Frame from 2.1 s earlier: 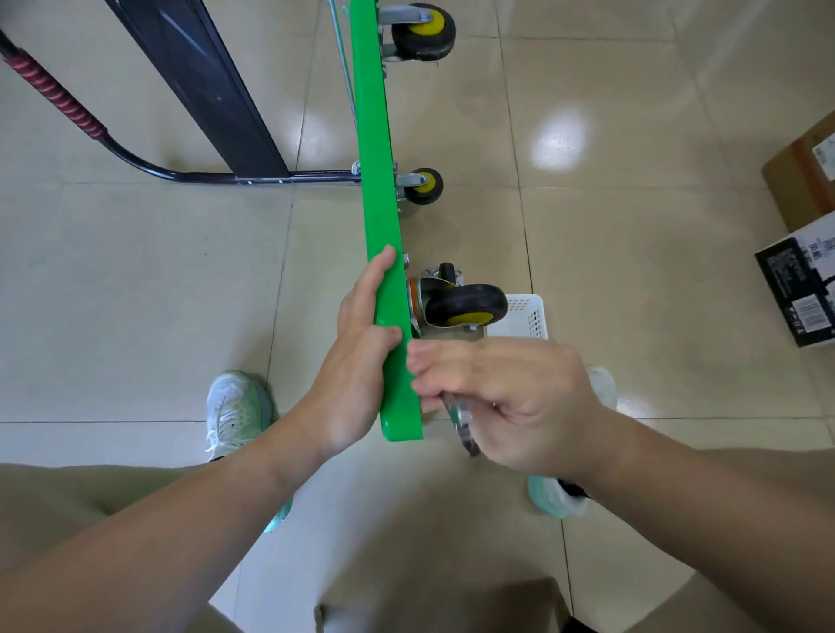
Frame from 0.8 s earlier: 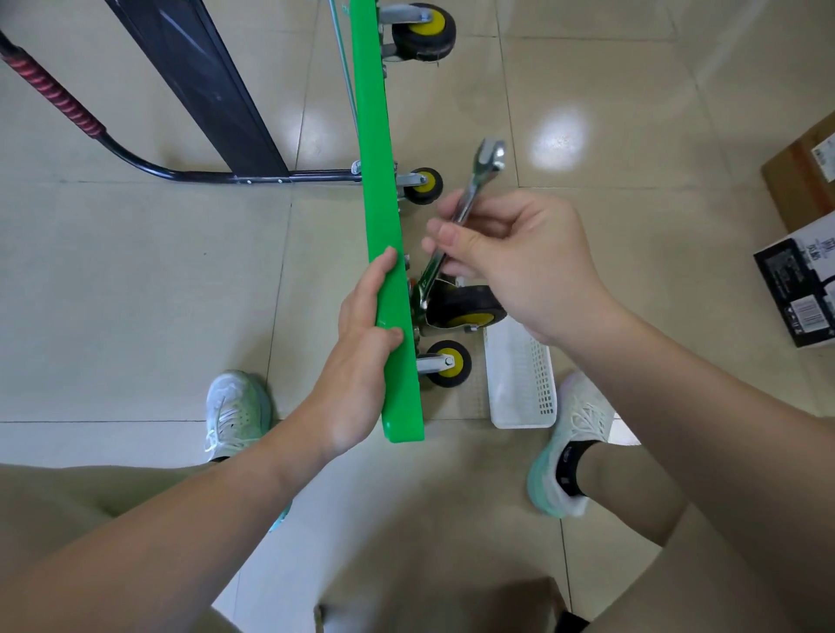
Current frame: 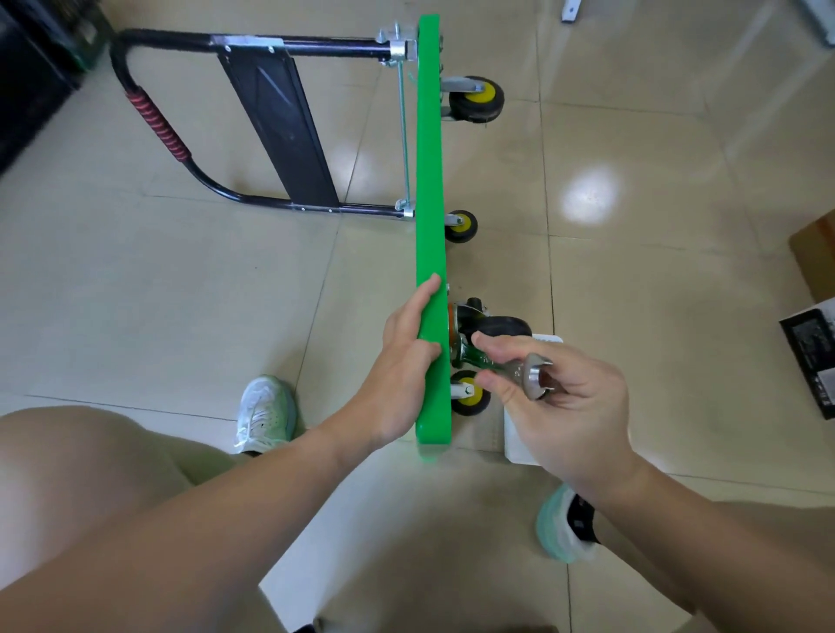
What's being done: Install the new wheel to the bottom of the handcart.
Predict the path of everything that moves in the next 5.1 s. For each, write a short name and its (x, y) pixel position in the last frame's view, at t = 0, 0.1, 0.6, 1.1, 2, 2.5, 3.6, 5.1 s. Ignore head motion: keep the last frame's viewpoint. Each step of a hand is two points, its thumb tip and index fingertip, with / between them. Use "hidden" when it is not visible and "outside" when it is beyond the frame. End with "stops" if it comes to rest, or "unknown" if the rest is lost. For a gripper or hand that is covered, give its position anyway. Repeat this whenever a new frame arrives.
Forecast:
silver combination wrench: (502, 367) (496, 373) (494, 382) (497, 362) (484, 257) (506, 363) (484, 314) (503, 378)
right hand: (482, 373)/(494, 351) (474, 376)/(486, 357) (470, 387)/(473, 362) (483, 369)/(483, 358) (472, 249)/(473, 238) (495, 371)/(495, 359) (465, 328)/(463, 311) (485, 381)/(492, 368)

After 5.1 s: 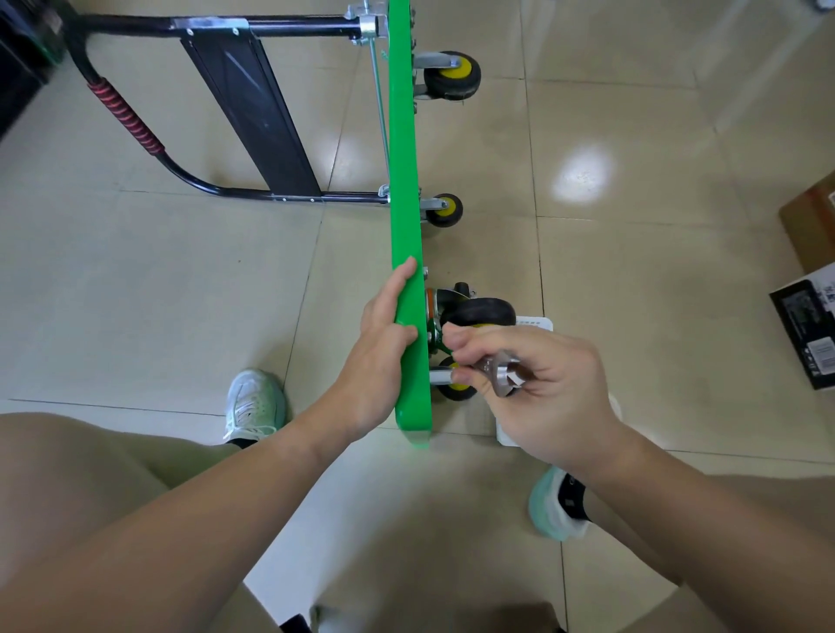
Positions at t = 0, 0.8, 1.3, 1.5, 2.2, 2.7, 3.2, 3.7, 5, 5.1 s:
silver combination wrench: (475, 362) (451, 265) (451, 251) (476, 263) (469, 384) (456, 280) (463, 258) (500, 276) (501, 352) (508, 354)
right hand: (457, 366)/(462, 352) (434, 279)/(430, 258) (434, 247)/(435, 232) (458, 274)/(463, 254) (464, 381)/(451, 362) (440, 301)/(437, 277) (456, 247)/(452, 245) (500, 239)/(476, 264) (505, 370)/(489, 350) (513, 372)/(493, 353)

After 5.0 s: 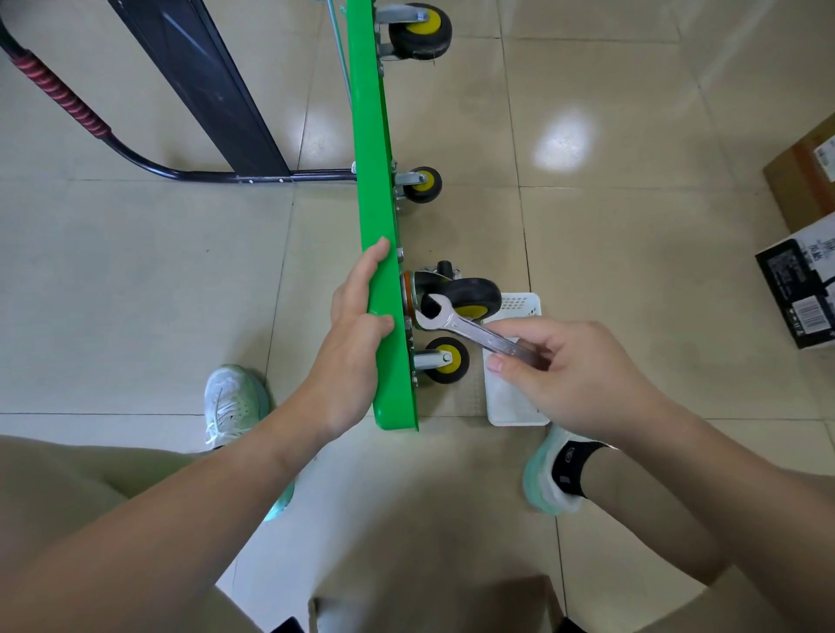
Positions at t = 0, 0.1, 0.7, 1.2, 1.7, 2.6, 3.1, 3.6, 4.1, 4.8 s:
silver combination wrench: (487, 338) (494, 339) (484, 324) (470, 314) (465, 314) (469, 311) (469, 312) (468, 328) (472, 317) (474, 335)
right hand: (491, 357)/(473, 337) (501, 359)/(478, 340) (490, 338)/(477, 319) (478, 327)/(455, 306) (476, 315)/(459, 315) (476, 324)/(469, 309) (477, 323)/(467, 309) (472, 331)/(463, 327) (479, 325)/(472, 314) (484, 348)/(477, 358)

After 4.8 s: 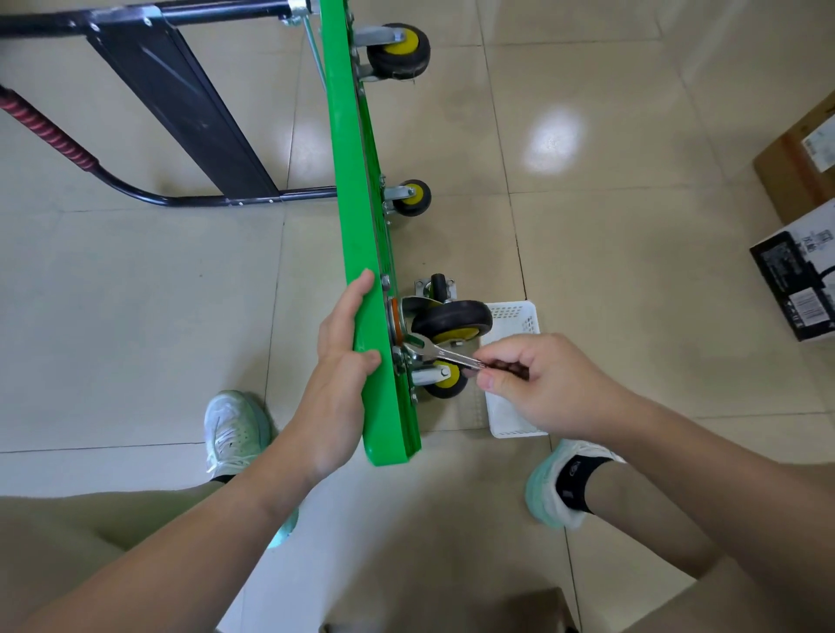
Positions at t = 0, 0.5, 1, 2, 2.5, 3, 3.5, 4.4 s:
silver combination wrench: (467, 360) (447, 388) (431, 414) (440, 416) (422, 393) (422, 401) (421, 415) (443, 426)
left hand: (367, 367)/(375, 271) (370, 361)/(376, 272) (369, 364)/(373, 276) (371, 363)/(376, 273) (371, 364)/(372, 272) (368, 366)/(370, 274) (371, 352)/(379, 264) (359, 341)/(362, 272)
right hand: (478, 373)/(472, 384) (454, 404)/(443, 409) (420, 422)/(415, 434) (436, 437)/(418, 425) (430, 415)/(408, 396) (419, 425)/(406, 397) (417, 437)/(405, 409) (432, 450)/(429, 450)

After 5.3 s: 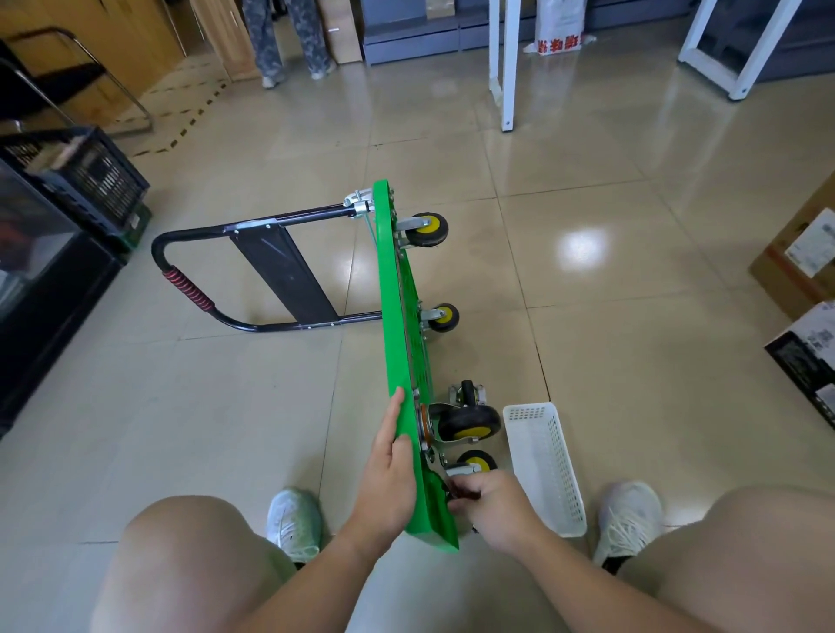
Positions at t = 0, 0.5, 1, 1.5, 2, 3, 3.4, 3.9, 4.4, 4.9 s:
silver combination wrench: (450, 488) (449, 504) (446, 512) (441, 502) (472, 499) (456, 503) (449, 498) (447, 519) stops
right hand: (449, 512)/(434, 491) (447, 522)/(438, 525) (442, 515)/(444, 538) (422, 487)/(429, 514) (463, 505)/(461, 524) (451, 507)/(435, 492) (437, 508)/(433, 486) (434, 516)/(430, 520) (428, 506)/(421, 510) (430, 523)/(422, 519)

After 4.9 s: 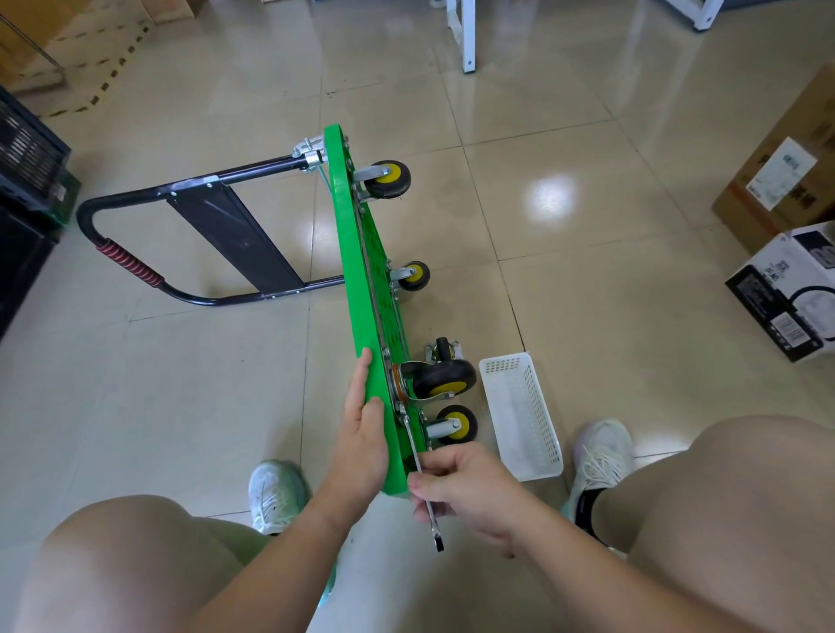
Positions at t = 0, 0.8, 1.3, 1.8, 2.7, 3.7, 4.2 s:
silver combination wrench: (420, 475) (445, 452) (478, 442) (476, 370) (414, 393) (389, 363) (388, 345)
green handcart with black handle: (367, 290) (363, 294) (358, 303) (354, 303) stops
right hand: (409, 483)/(400, 480) (443, 472)/(425, 447) (496, 459)/(446, 426) (464, 362)/(449, 376) (413, 395)/(391, 398) (381, 359)/(367, 357) (378, 335)/(370, 334)

